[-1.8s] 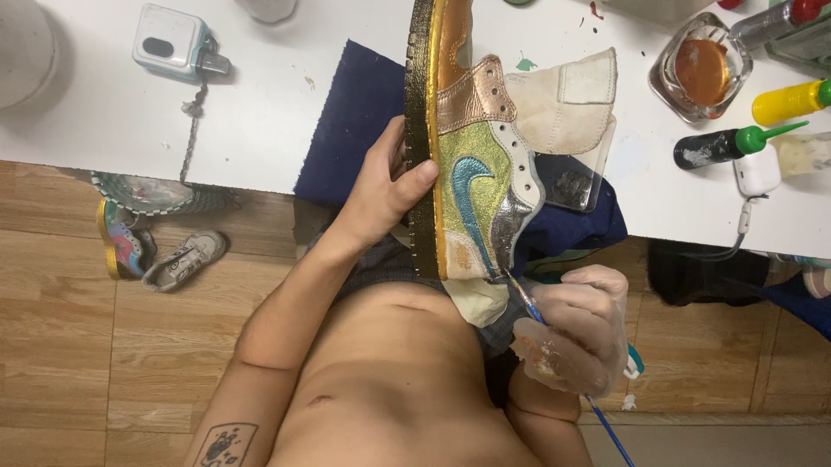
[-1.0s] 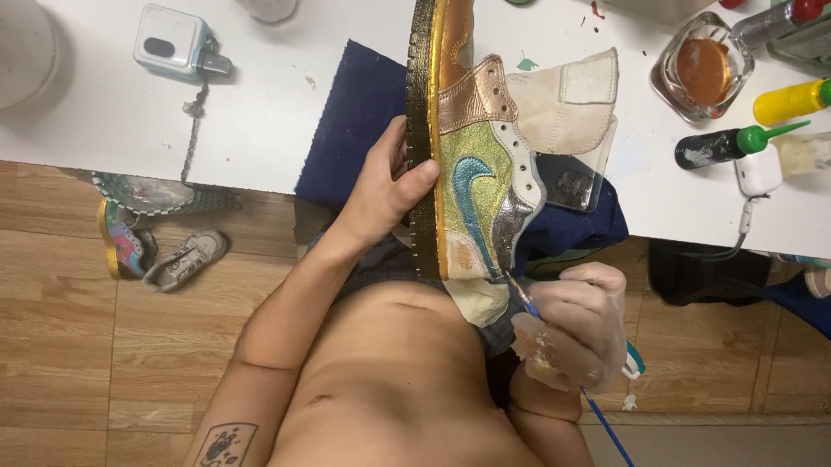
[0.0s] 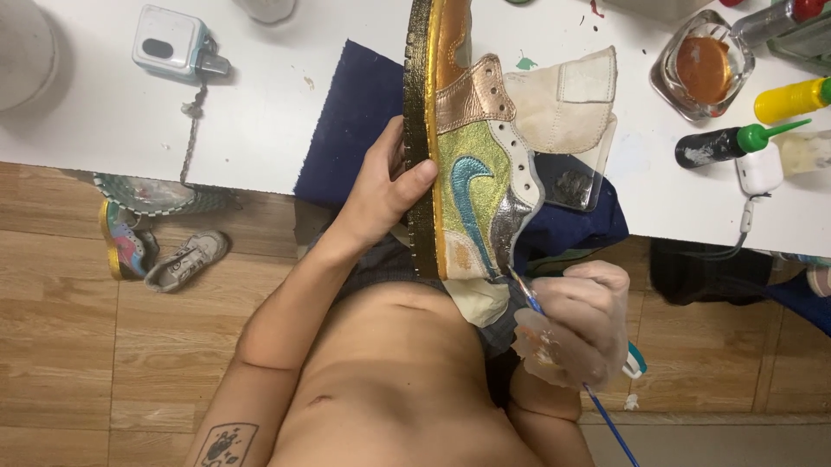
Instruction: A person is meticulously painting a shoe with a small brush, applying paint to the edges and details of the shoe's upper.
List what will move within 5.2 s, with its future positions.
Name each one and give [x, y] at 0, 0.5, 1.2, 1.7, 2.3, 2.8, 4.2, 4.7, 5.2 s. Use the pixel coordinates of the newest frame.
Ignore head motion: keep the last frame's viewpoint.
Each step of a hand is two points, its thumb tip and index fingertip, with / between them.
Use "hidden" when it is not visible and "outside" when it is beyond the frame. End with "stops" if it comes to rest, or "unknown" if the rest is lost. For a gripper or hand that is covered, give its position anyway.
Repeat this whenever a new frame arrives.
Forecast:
thin blue paintbrush: [571, 363] [584, 368] [692, 248] [650, 230] [637, 229] [683, 291] [595, 351] [593, 350] [586, 344]
left hand: [435, 162]/[439, 118] [435, 162]/[436, 113] [432, 161]/[437, 100] [433, 162]/[436, 101] [435, 164]/[437, 100] [441, 167]/[444, 107] [439, 170]/[441, 113] stops
right hand: [532, 321]/[522, 318] [548, 325]/[538, 335] [664, 218]/[654, 221] [617, 197]/[615, 203] [605, 199]/[599, 200] [644, 255]/[624, 248] [551, 317]/[546, 300] [546, 321]/[545, 298] [544, 320]/[546, 284]

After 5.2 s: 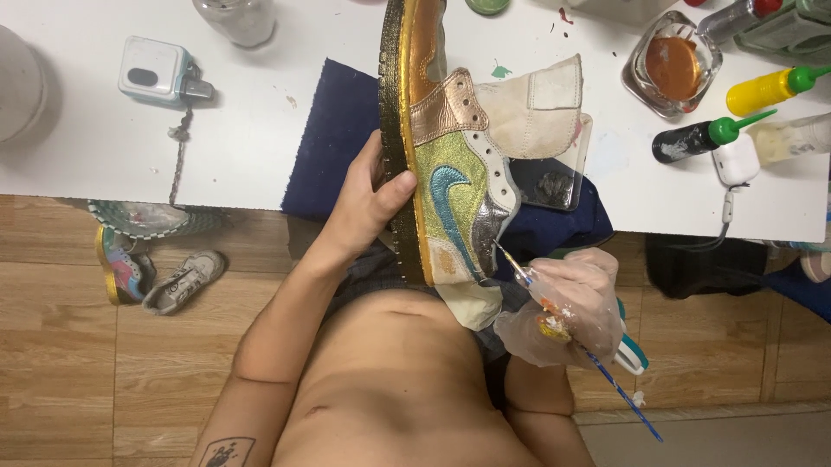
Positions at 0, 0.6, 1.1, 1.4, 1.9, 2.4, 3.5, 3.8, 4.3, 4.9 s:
right hand: [535, 320]/[536, 284] [535, 317]/[526, 280] [531, 312]/[524, 288] [530, 337]/[521, 304] [534, 329]/[527, 304] [550, 347]/[532, 302] [554, 324]/[531, 295] [560, 333]/[534, 291] [566, 326]/[535, 289] [558, 325]/[531, 294]

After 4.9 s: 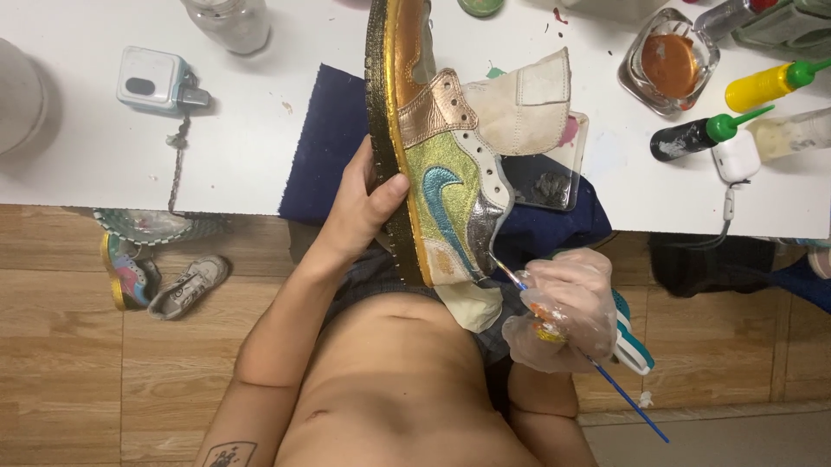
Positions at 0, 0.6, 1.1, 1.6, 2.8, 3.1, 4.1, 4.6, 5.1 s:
thin blue paintbrush: [579, 348] [578, 352] [579, 351] [587, 351] [639, 246] [624, 220] [628, 228] [674, 279] [599, 345]
right hand: [552, 326]/[527, 295] [544, 334]/[528, 305] [537, 334]/[524, 305] [549, 346]/[525, 310] [609, 218]/[592, 215] [593, 194]/[585, 196] [600, 201]/[591, 210] [624, 248]/[601, 247] [557, 328]/[533, 304]

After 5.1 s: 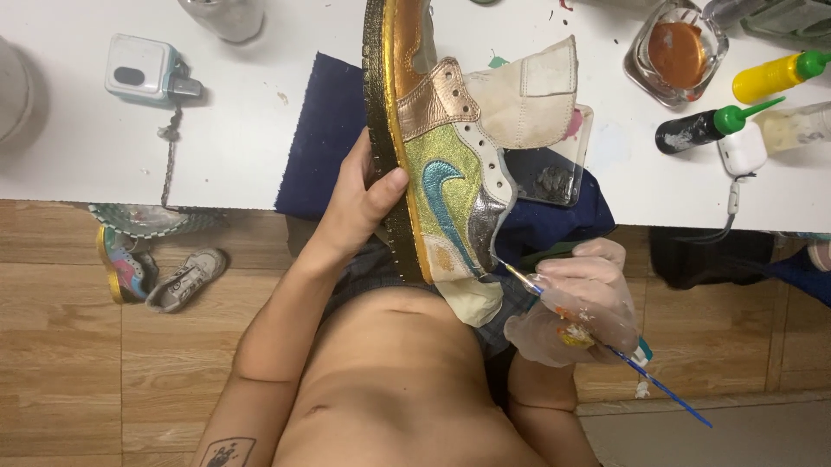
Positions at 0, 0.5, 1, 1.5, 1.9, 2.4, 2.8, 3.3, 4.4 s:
right hand: [561, 325]/[537, 300] [552, 332]/[538, 302] [561, 305]/[530, 290] [565, 345]/[538, 304] [545, 342]/[537, 307] [561, 341]/[535, 302] [551, 345]/[537, 307] [554, 346]/[543, 314] [557, 341]/[535, 313]

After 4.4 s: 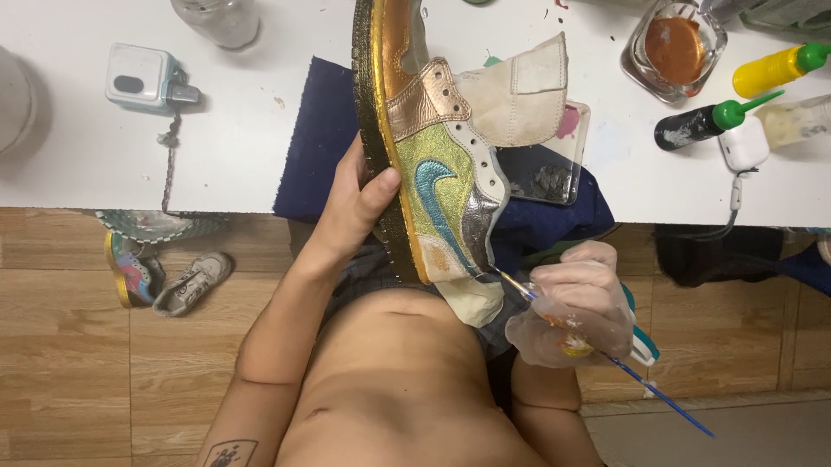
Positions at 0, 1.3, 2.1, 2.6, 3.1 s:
right hand: [554, 341]/[532, 313] [560, 334]/[529, 308] [557, 333]/[538, 315] [551, 332]/[525, 316] [544, 326]/[523, 318]

